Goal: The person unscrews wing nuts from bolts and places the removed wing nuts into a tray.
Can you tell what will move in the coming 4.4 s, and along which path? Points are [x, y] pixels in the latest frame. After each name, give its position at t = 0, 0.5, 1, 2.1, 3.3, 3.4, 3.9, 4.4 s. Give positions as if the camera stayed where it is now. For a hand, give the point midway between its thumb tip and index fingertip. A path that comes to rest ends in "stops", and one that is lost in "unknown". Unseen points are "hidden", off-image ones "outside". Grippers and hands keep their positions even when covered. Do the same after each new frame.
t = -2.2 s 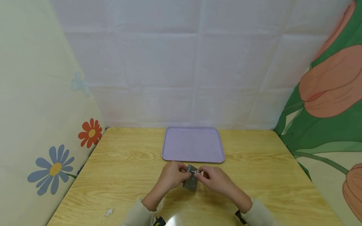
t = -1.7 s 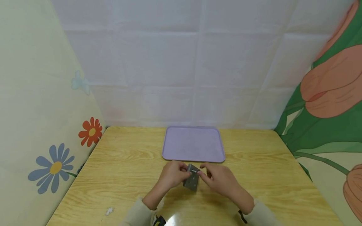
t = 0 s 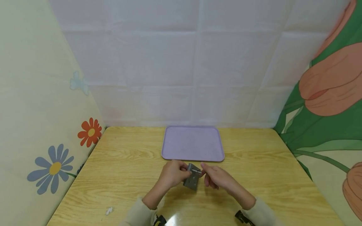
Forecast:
right hand: [202, 172] [199, 177] [199, 176] [199, 178] [201, 173] [202, 175] [199, 177] [199, 179]

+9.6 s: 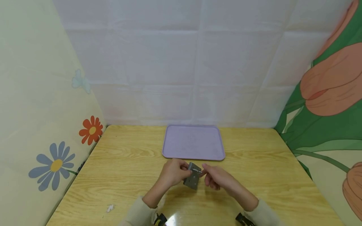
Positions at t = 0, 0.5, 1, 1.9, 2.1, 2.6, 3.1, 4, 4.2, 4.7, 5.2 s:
right hand: [203, 172] [200, 176] [200, 174] [198, 178] [200, 176] [202, 174] [201, 177] [203, 172] [203, 175] [202, 176] [199, 177]

